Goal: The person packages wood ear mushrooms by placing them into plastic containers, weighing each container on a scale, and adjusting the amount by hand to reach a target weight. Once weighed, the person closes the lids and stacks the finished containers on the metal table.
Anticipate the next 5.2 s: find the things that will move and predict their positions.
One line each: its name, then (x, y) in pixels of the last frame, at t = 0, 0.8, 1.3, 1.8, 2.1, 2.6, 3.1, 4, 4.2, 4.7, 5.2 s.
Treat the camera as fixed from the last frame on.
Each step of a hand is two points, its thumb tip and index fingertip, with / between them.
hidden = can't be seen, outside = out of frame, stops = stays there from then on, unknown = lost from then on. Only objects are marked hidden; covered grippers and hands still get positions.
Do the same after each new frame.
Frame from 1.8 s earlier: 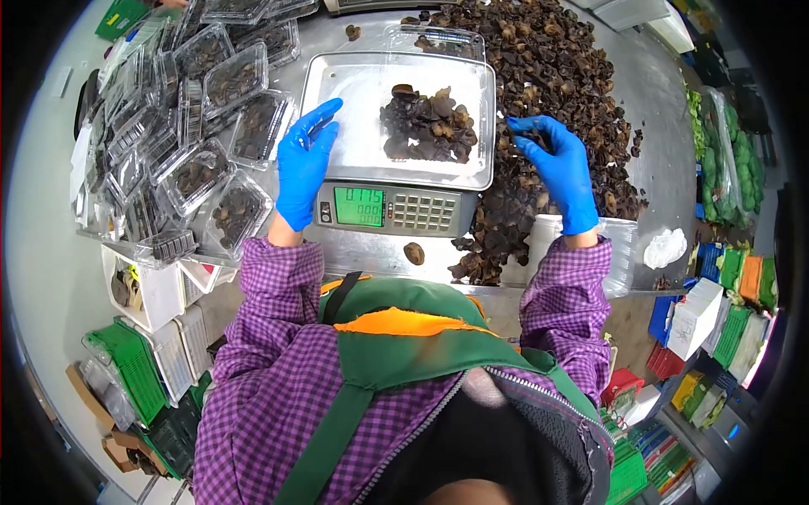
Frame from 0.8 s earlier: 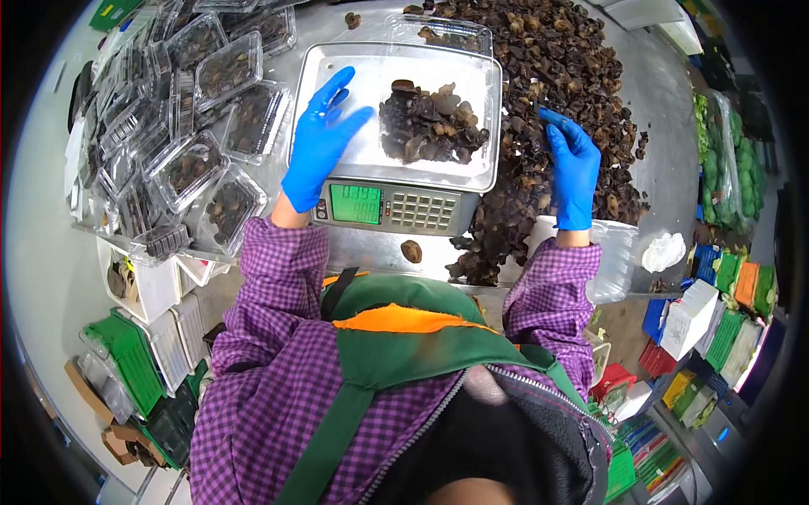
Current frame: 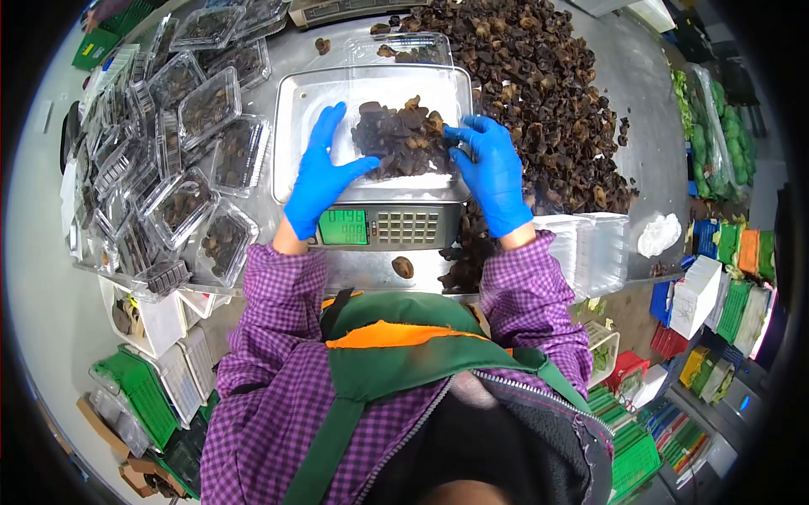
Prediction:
small piece of wood ear mushroom: hidden (444, 143) (500, 205) (500, 223) (503, 227) (493, 246) (499, 318) hidden hidden hidden hidden
left hand: (373, 164)/(342, 106) (338, 159)/(324, 129) (341, 140)/(336, 114) (394, 128)/(394, 98) (416, 172)/(419, 140) (481, 246)/(494, 235) (496, 320)/(499, 321) (394, 45)/(399, 23) (394, 48)/(397, 40) (351, 32)/(327, 8) (360, 79)/(351, 49)
right hand: (455, 145)/(454, 132) (443, 154)/(450, 144) (505, 211)/(502, 206) (506, 225)/(499, 219) (507, 232)/(500, 228) (490, 251)/(489, 243) (473, 363)/(475, 356) (485, 340)/(484, 335) (493, 317)/(493, 303) (488, 187)/(483, 158) (400, 67)/(395, 45)

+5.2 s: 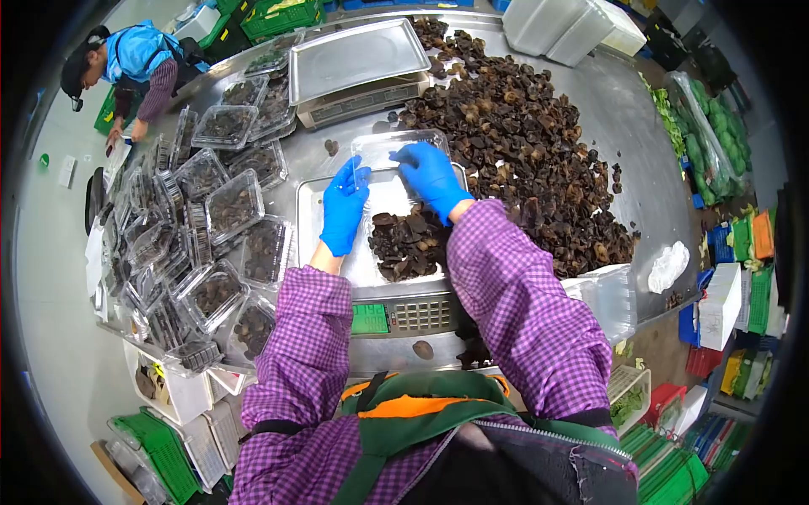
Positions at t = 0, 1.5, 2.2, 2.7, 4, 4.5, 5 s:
clear plastic clamshell container: (407, 240) (415, 246) (407, 240) (407, 240) (210, 179) (195, 167) (173, 151)
clear plastic clamshell container: hidden hidden (557, 318) (558, 326) (361, 255) stops
left hand: (367, 186)/(356, 158) (375, 285)/(362, 247) (326, 279)/(322, 255) (352, 253)/(344, 230) (237, 196)/(193, 203) (255, 205)/(205, 185) (220, 184)/(179, 171)
right hand: (401, 170)/(394, 149) (466, 260)/(468, 251) (559, 330)/(571, 310) (558, 329)/(557, 329) (534, 210)/(561, 176) (527, 224)/(556, 186) (529, 224)/(556, 189)

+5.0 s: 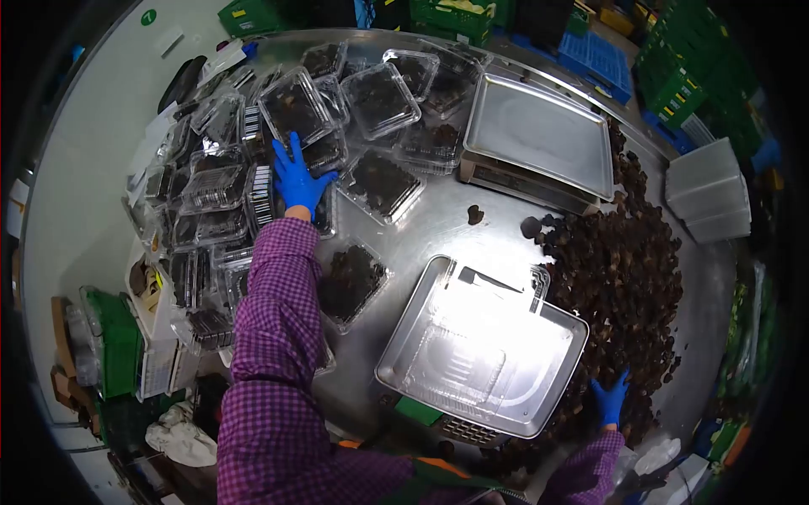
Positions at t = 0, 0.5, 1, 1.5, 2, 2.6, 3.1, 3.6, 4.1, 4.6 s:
clear plastic clamshell container: (297, 107) (389, 106) stops
clear plastic clamshell container: (460, 364) (460, 364) (460, 364) (460, 364) (460, 364) (469, 370) (496, 389) (487, 371) (490, 369) (498, 368)
closed clear container of mushrooms: (382, 187) (382, 187) (363, 168) (358, 163) stops
closed clear container of mushrooms: (350, 284) (350, 284) (350, 284) (350, 284) (349, 261) stops
handful of wood ear mushrooms: hidden hidden hidden hidden hidden (613, 299) (571, 375) (500, 372) stops
left hand: (333, 175)/(293, 133) (384, 190)/(365, 147) (389, 195)/(398, 160) (383, 245)/(374, 200) (349, 284)/(359, 250) (444, 354)/(447, 317) (474, 375)/(489, 344) (465, 357)/(472, 329) (470, 373)/(479, 341) (488, 402)/(507, 363)
right hand: (592, 383)/(630, 365) (591, 387)/(630, 368) (591, 389)/(628, 369) (601, 379)/(617, 373) (611, 371)/(641, 347) (613, 315)/(624, 304) (580, 410)/(590, 381) (616, 304)/(620, 291) (658, 344)/(660, 341) (656, 462)/(662, 461)

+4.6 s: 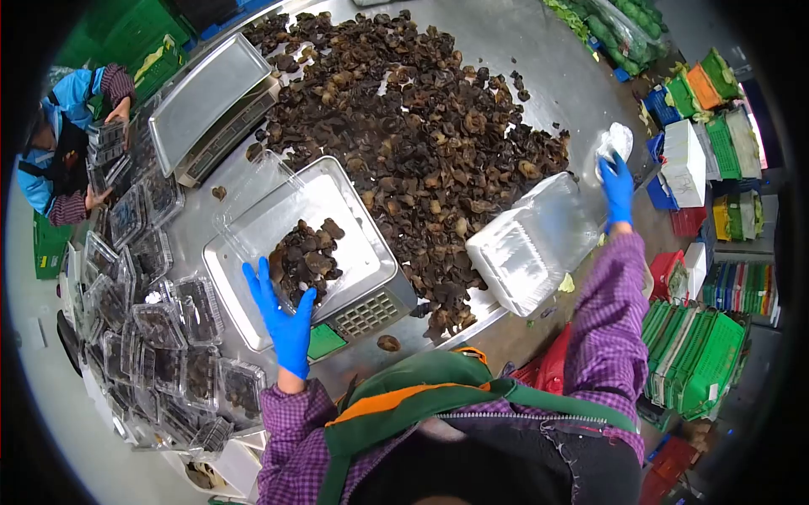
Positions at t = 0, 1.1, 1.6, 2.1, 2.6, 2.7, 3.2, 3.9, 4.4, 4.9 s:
left hand: (306, 291)/(261, 260) (310, 291)/(264, 264) (274, 316)/(251, 294) (238, 330)/(222, 315) (286, 288)/(271, 276) (285, 287)/(272, 276) (308, 305)/(306, 292) (374, 309)/(379, 287) (396, 360)/(400, 352) (361, 381)/(359, 373)
right hand: (599, 158)/(609, 151) (312, 274)/(275, 243) (362, 189)/(358, 171) (437, 171)/(442, 161) (414, 211)/(412, 174) (410, 210)/(406, 180) (322, 313)/(301, 275) (643, 202)/(643, 200) (562, 166)/(553, 150) (420, 206)/(409, 194)

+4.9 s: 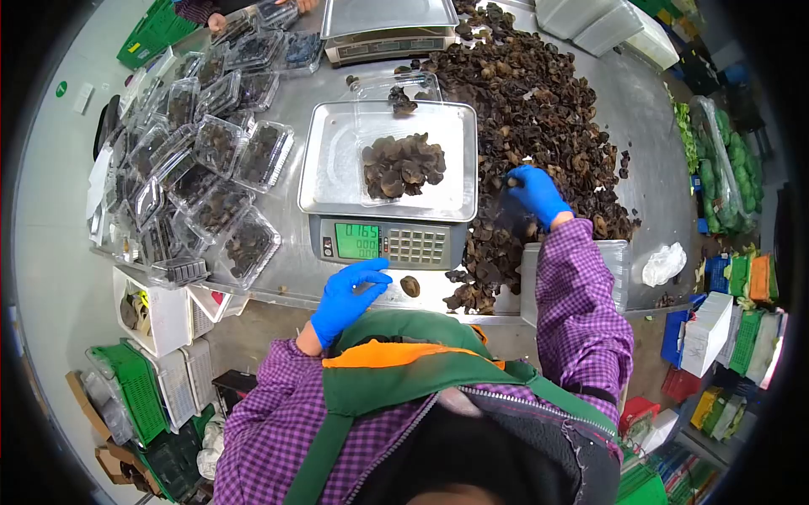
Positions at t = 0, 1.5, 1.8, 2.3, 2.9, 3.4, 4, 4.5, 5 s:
clear plastic clamshell container: (403, 168) (403, 168) (403, 168) (403, 168) (399, 161) (402, 160) (400, 158) (375, 155) (243, 2)
clear plastic clamshell container: hidden hidden hidden hidden hidden hidden (551, 285) (517, 210) (419, 138)
handful of wood ear mushrooms: (403, 165) (403, 165) (403, 165) (403, 165) (403, 165) (402, 155) (400, 156) (376, 143) (242, 6)
left hand: (382, 289)/(387, 280) (319, 214)/(323, 199) (314, 207)/(318, 193) (342, 132)/(334, 119) (347, 131)/(350, 114) (358, 187)/(352, 164) (331, 163)/(333, 149) (379, 141)/(381, 139) (226, 25)/(244, 20)
right hand: (512, 192)/(509, 178) (509, 208)/(511, 192) (522, 188)/(521, 169) (474, 175)/(477, 156) (474, 173)/(461, 177) (463, 196)/(466, 182) (563, 276)/(559, 277) (513, 215)/(513, 199) (419, 172)/(413, 153)

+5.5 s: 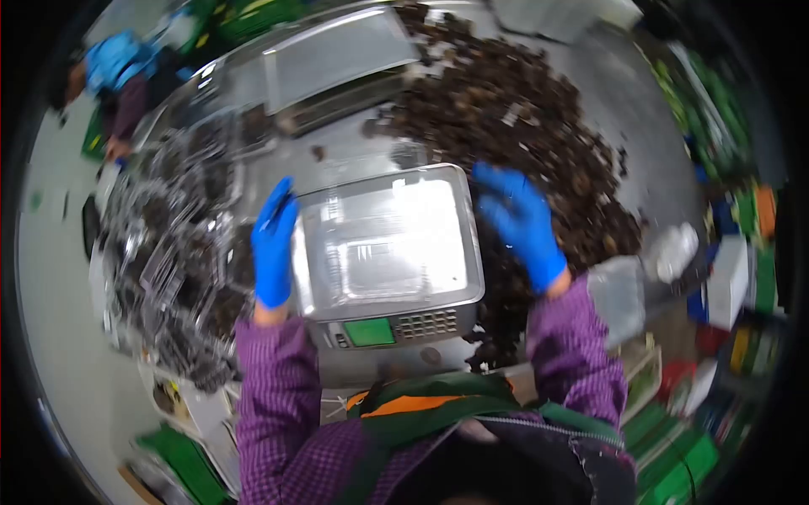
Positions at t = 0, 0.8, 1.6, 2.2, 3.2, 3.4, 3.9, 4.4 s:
clear plastic clamshell container: (364, 263) (385, 264) (397, 260) (394, 265) (398, 258) stops
handful of wood ear mushrooms: hidden (498, 167) (400, 259) stops
handful of wood ear mushrooms: hidden hidden hidden (515, 201) (396, 249) stops
left hand: (294, 207)/(288, 183) (358, 271)/(332, 235) (358, 269)/(347, 242) (363, 274)/(348, 244) (321, 313)/(317, 290) (345, 407)/(352, 406) (335, 416)/(340, 401) (321, 233)/(323, 218)
right hand: (483, 210)/(486, 175) (502, 175)/(500, 160) (482, 226)/(477, 176) (515, 216)/(508, 196) (531, 223)/(528, 206) (554, 234)/(547, 223) (535, 231)/(538, 212) (436, 366)/(422, 362)

